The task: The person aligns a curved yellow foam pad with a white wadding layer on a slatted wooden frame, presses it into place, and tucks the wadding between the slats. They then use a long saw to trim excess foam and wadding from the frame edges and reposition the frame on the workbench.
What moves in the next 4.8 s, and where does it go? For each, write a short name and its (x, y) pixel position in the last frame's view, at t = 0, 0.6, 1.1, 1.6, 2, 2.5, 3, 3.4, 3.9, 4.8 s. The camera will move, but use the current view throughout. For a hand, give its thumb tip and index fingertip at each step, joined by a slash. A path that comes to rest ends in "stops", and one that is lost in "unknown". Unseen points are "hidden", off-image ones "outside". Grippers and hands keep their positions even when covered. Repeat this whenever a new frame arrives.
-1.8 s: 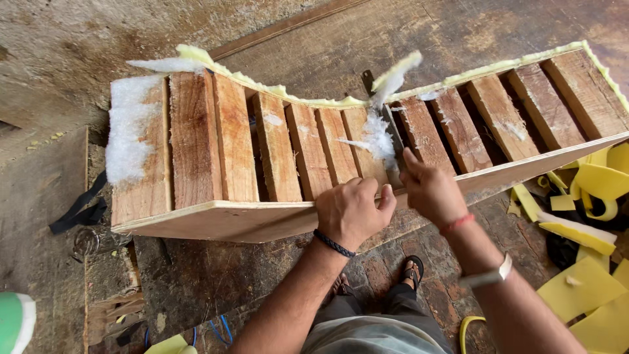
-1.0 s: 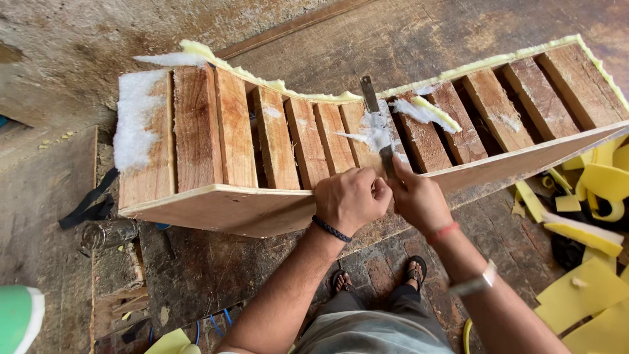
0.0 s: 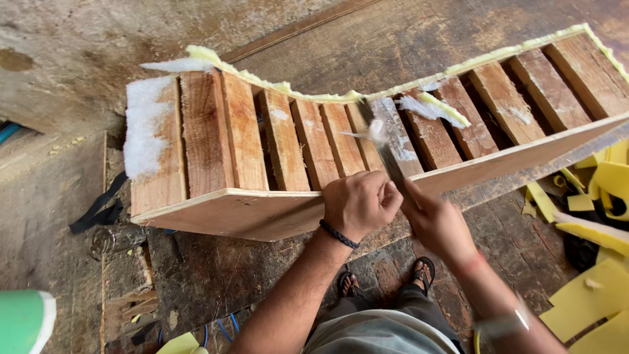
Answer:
long metal saw blade: (383, 149) (418, 173) (440, 166) (468, 146) (500, 150) (508, 158) (530, 172) (570, 168) outside outside
yellow foam scrap with wadding: (435, 108) (435, 108) (435, 108) (430, 105) (434, 113) (561, 123) (591, 153) outside outside outside
small white wadding tuft: (375, 131) (433, 170) (452, 164) (475, 140) (510, 146) (511, 143) (517, 147) (566, 179) outside outside
left hand: (393, 182)/(382, 194) (384, 178)/(382, 185) (335, 142)/(332, 139) (371, 101)/(370, 103) (389, 120)/(393, 111) (470, 144)/(471, 115) (504, 161)/(520, 122) (551, 171)/(561, 161) outside outside
right hand: (397, 196)/(401, 169) (452, 238)/(449, 205) (473, 230)/(464, 208) (499, 204)/(487, 183) (528, 210)/(516, 189) (523, 213)/(522, 183) (547, 229)/(549, 194) (588, 241)/(597, 208) outside outside

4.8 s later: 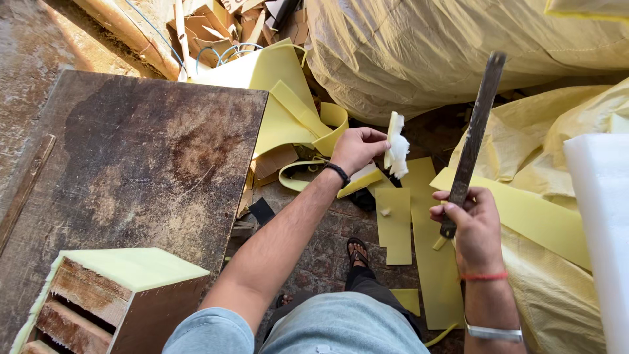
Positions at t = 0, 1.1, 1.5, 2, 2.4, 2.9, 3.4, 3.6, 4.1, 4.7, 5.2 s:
long metal saw blade: (474, 141) (348, 93) (166, 186) (87, 252) (45, 306) (42, 303) (62, 282) (78, 248) (140, 160) (114, 170) (46, 200)
long thin yellow foam strip: (37, 305) (37, 305) (37, 305) (37, 305) (37, 305) (37, 305) (22, 288) (22, 288) outside (80, 216) (3, 305)
left hand: (387, 143)/(386, 142) (287, 190)/(291, 188) (170, 258)/(171, 268) (88, 335)/(89, 327) outside (36, 334)/(36, 334) (16, 342)/(20, 343) (11, 349)/(12, 350) (7, 353)/(8, 353) (94, 221)/(93, 225) (20, 339)/(16, 336)
right hand: (449, 200)/(453, 190) (349, 154)/(349, 148) (223, 197)/(213, 195) (146, 255)/(123, 245) (95, 249)/(71, 268) (68, 247)/(57, 274) (97, 210)/(79, 240) (107, 189)/(88, 219) (170, 133)/(153, 143) (166, 182)/(149, 172) (107, 203)/(92, 199)

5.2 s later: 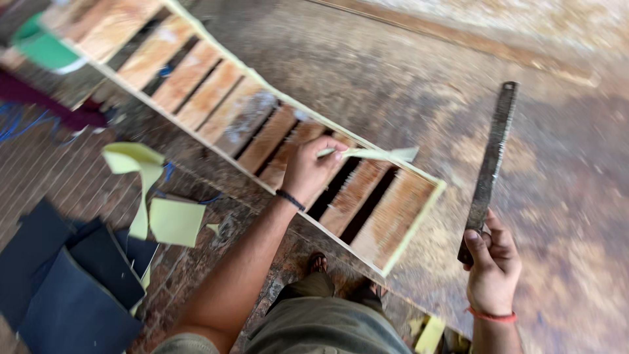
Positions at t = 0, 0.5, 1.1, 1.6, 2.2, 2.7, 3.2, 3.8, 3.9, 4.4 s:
long metal saw blade: (490, 167) (356, 97) (279, 135) (263, 118) (246, 124) (225, 112) (216, 70) (206, 60) (203, 46) (184, 40)
long thin yellow foam strip: (374, 154) (201, 185) hidden hidden (143, 185) stops
left hand: (339, 153)/(343, 148) (200, 184)/(194, 177) (200, 177)/(201, 163) (190, 138)/(193, 127) (166, 149)/(174, 146) (161, 143)/(167, 140) (152, 132)/(159, 128) (138, 113)/(147, 104) (139, 113)/(148, 105) (119, 104)/(129, 98)
right hand: (470, 235)/(480, 212) (361, 168)/(362, 162) (268, 174)/(287, 153) (251, 147)/(271, 130) (228, 151)/(251, 134) (210, 137)/(234, 123) (201, 108)/(224, 95) (196, 100)/(216, 83) (194, 92)/(215, 77) (179, 87)/(200, 69)

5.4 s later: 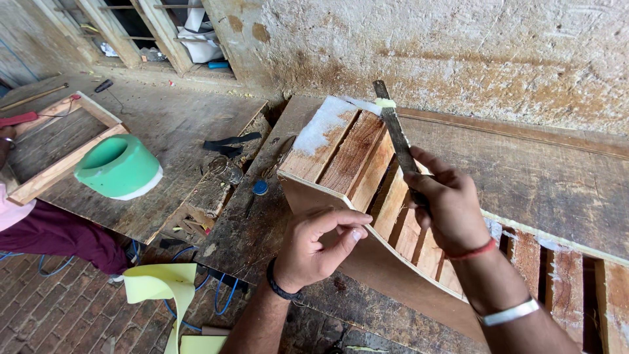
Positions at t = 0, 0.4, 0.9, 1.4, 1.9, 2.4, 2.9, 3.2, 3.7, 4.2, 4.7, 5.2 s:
long metal saw blade: (400, 141) (412, 140) (409, 145) (422, 154) (387, 119) (354, 99) (354, 101) (359, 105) (355, 114) (362, 128) (377, 148) (365, 158)
wide white wadding patch: (321, 125) (321, 125) (321, 125) (321, 125) (321, 125) (321, 125) (326, 111) (327, 107) (326, 110) (322, 112) (312, 104) (310, 102)
small curled yellow foam offcut: (385, 103) (377, 113) (377, 113) (377, 113) (377, 113) (377, 113) (377, 113) (377, 113) (377, 113) (373, 134) (422, 210) (422, 210)
left hand: (355, 231)/(362, 218) (335, 168)/(338, 155) (353, 106)/(355, 99) (334, 80)/(336, 77) (243, 163)/(252, 159) (324, 95)/(314, 103) (326, 90)/(321, 91) (313, 85)/(319, 84) (322, 100)/(328, 98) (308, 86)/(314, 89) (300, 75)/(306, 75) (293, 68)/(298, 64)
right hand: (411, 187)/(410, 159) (437, 190)/(435, 164) (443, 188)/(432, 166) (455, 188)/(437, 164) (428, 146)/(412, 134) (400, 121)/(391, 118) (405, 124)/(396, 118) (406, 123)/(397, 117) (406, 137)/(398, 135) (405, 150)/(396, 144) (406, 164)/(391, 155) (404, 178)/(390, 173)

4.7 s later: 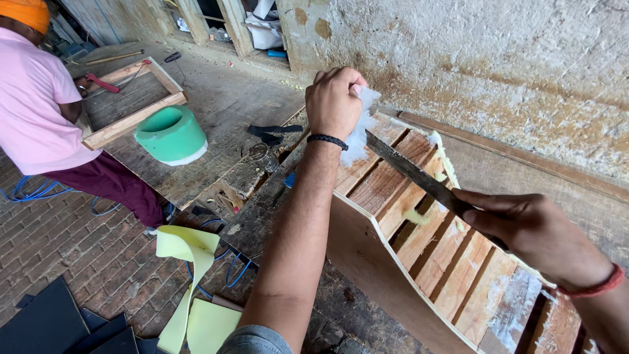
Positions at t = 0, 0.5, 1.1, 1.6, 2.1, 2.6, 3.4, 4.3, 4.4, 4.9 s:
long metal saw blade: (421, 178) (405, 184) (389, 205) (560, 247) (526, 240) (513, 187) (514, 106) (476, 150) (493, 162) outside
wide white wadding patch: (360, 123) (358, 123) (344, 117) (444, 161) (451, 260) (425, 282) (404, 255) (423, 285) (423, 291) outside
small curled yellow foam offcut: (416, 216) (416, 216) (416, 216) (416, 216) (416, 216) (478, 247) (471, 181) outside outside outside
left hand: (355, 84)/(361, 85) (349, 77)/(355, 74) (323, 68)/(327, 62) (380, 156)/(379, 138) (407, 260)/(410, 251) (385, 276)/(386, 267) (354, 245)/(353, 234) (370, 259)/(372, 248) (370, 266)/(371, 255) outside
right hand: (449, 203)/(434, 188) (444, 215)/(429, 206) (437, 248)/(428, 233) (571, 338)/(562, 325) (471, 299)/(483, 289) (474, 236)/(480, 233) (463, 175)/(469, 175) (461, 219)/(470, 222) (468, 232)/(476, 236) outside

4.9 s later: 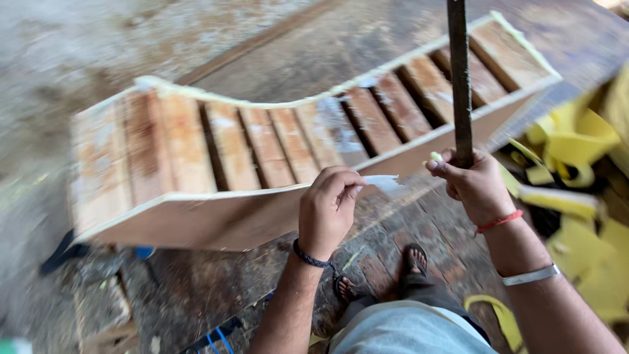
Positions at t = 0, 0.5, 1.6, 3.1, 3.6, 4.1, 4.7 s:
long metal saw blade: (460, 79) (628, 100) outside outside (546, 39) (516, 16) (446, 47)
wide white wadding patch: (381, 184) (563, 201) outside hidden hidden hidden hidden
small curled yellow foam offcut: (435, 157) (548, 195) hidden hidden hidden hidden hidden
left hand: (359, 183)/(358, 179) (560, 202)/(575, 192) outside outside (524, 131)/(519, 131) (477, 111)/(472, 110) (435, 40)/(436, 42)
right hand: (430, 164)/(441, 161) (569, 199)/(563, 196) outside outside (583, 93)/(568, 93) (553, 44)/(539, 45) (480, 43)/(474, 53)

